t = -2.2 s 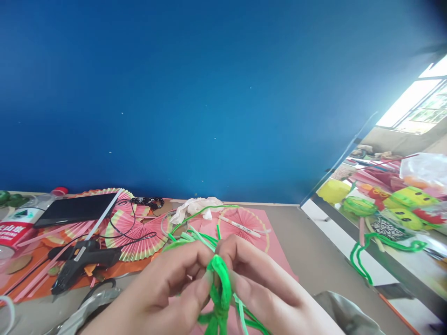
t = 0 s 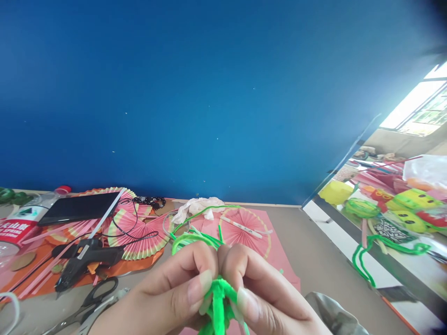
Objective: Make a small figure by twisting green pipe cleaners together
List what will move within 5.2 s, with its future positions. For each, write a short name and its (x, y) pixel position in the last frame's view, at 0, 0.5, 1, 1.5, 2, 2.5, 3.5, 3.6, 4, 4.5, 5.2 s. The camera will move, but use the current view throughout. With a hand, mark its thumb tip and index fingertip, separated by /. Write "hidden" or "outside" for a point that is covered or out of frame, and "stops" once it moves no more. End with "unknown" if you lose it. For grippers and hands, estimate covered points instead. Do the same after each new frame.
green pipe cleaner figure: (220, 300) (220, 319) (222, 277) (216, 302) (215, 302) (210, 302) (205, 285) (205, 285) (213, 300) (208, 319) (213, 285)
left hand: (211, 273)/(199, 294) (210, 299)/(203, 324) (208, 275)/(211, 274) (213, 263)/(203, 298) (208, 266)/(203, 296) (207, 258)/(211, 291) (196, 247)/(189, 285) (198, 248)/(190, 283) (191, 281)/(209, 302) (207, 282)/(199, 314) (202, 267)/(217, 274)

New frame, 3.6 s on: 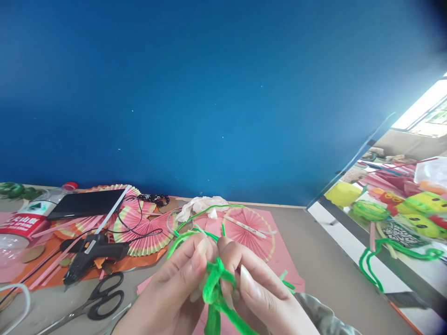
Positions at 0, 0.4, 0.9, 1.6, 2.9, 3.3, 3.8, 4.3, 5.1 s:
green pipe cleaner figure: (215, 284) (224, 300) (219, 318) (222, 284) (223, 284) (221, 268) (223, 278) (222, 281) (218, 295)
left hand: (208, 247)/(199, 282) (203, 280)/(219, 301) (218, 281)/(208, 312) (210, 266)/(227, 273) (212, 248)/(218, 270) (238, 269)/(224, 268) (228, 283)/(227, 290) (220, 269)/(208, 284) (222, 289)/(196, 290)
right hand: (245, 272)/(242, 293) (236, 303)/(236, 323) outside (231, 276)/(232, 266) (228, 258)/(231, 279) (228, 253)/(234, 275) (234, 263)/(237, 280) (239, 255)/(240, 274) (225, 266)/(228, 291)

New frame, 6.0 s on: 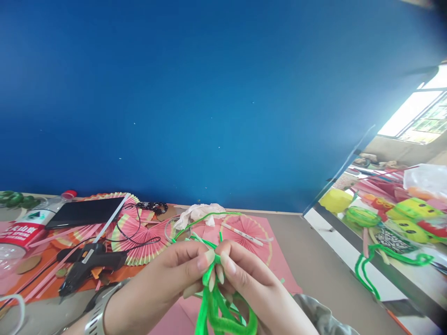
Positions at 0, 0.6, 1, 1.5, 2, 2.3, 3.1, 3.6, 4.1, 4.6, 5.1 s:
green pipe cleaner figure: (213, 277) (214, 272) (226, 252) (218, 238) (219, 251) (229, 265) (211, 234) (241, 319) (238, 287) (221, 248) (223, 261)
left hand: (214, 252)/(213, 282) (208, 252)/(209, 270) (221, 277)/(227, 260) (206, 251)/(208, 232) (201, 248)/(208, 241) (213, 262)/(215, 284) (205, 235)/(209, 243) (225, 312)/(212, 332) (223, 282)/(217, 299) (212, 247)/(216, 259) (203, 257)/(216, 256)
right hand: (222, 248)/(222, 272) (224, 259)/(223, 271) (247, 246)/(245, 252) (242, 255)/(244, 276) (232, 270)/(226, 286) (232, 253)/(231, 270) (234, 271)/(227, 287) (234, 266)/(240, 287) (242, 249)/(239, 263) (229, 274)/(224, 289) (230, 257)/(229, 273)

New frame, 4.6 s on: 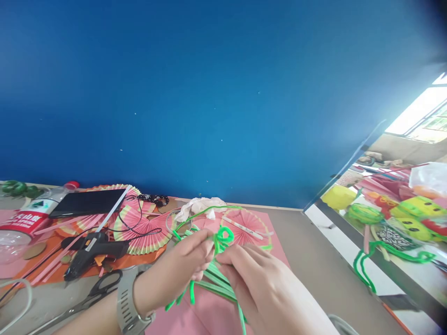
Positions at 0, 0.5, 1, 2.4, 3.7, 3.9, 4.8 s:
green pipe cleaner figure: (222, 239) (223, 251) (219, 245) (206, 232) (221, 241) (212, 232) (219, 238)
left hand: (213, 238)/(217, 250) (204, 247)/(217, 246) (210, 248)/(218, 251) (197, 236)/(207, 254) (214, 245)/(215, 264) (210, 234)/(209, 251) (207, 244)/(215, 264)
right hand: (230, 264)/(224, 278) (231, 248)/(230, 263) (230, 261)/(223, 275) (256, 218)/(238, 208) (241, 251)/(230, 254) (242, 256)/(228, 260) (243, 209)/(239, 216)

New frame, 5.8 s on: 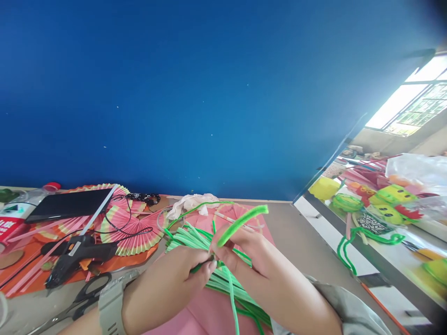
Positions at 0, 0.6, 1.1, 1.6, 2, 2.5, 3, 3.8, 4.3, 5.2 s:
green pipe cleaner figure: (213, 259) (199, 224) (201, 223) (191, 224) (200, 243) (225, 274) (210, 251) (199, 234) (191, 232) (193, 230)
left hand: (208, 260)/(200, 280) (199, 226)/(206, 218) (204, 227)/(211, 231) (190, 219)/(200, 218) (193, 240)/(206, 228) (220, 278)/(229, 260) (215, 257)/(217, 259) (197, 235)/(203, 246) (186, 218)/(183, 245) (189, 224)/(182, 255)
right hand: (220, 243)/(217, 259) (232, 238)/(217, 241) (243, 213)/(232, 209) (239, 211)/(230, 212) (225, 216)/(223, 229) (219, 226)/(226, 241) (223, 251)/(217, 255) (222, 245)/(206, 250) (214, 246)/(204, 245) (227, 238)/(220, 244)

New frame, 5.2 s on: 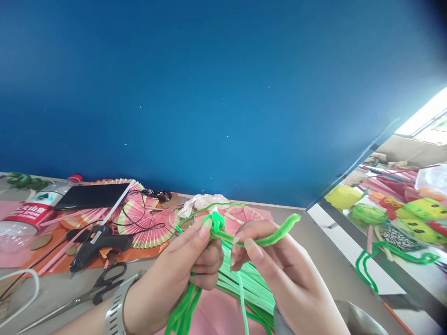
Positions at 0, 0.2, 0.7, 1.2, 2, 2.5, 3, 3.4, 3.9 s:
green pipe cleaner figure: (214, 229) (215, 230) (243, 288) (231, 266) (221, 232) (224, 236) (218, 238) (217, 237) (215, 235)
left hand: (210, 223)/(202, 252) (207, 220)/(204, 248) (238, 275)/(234, 298) (224, 266)/(217, 270) (219, 232)/(219, 247) (215, 235)/(220, 258) (209, 221)/(202, 256) (204, 225)/(198, 258) (202, 221)/(200, 251)
right hand: (250, 239)/(243, 245) (249, 238)/(246, 243) (237, 257)/(242, 261) (238, 250)/(233, 252) (246, 256)/(236, 252) (244, 255)/(234, 254) (240, 261)/(226, 254) (238, 256)/(232, 257) (236, 255)/(232, 256)

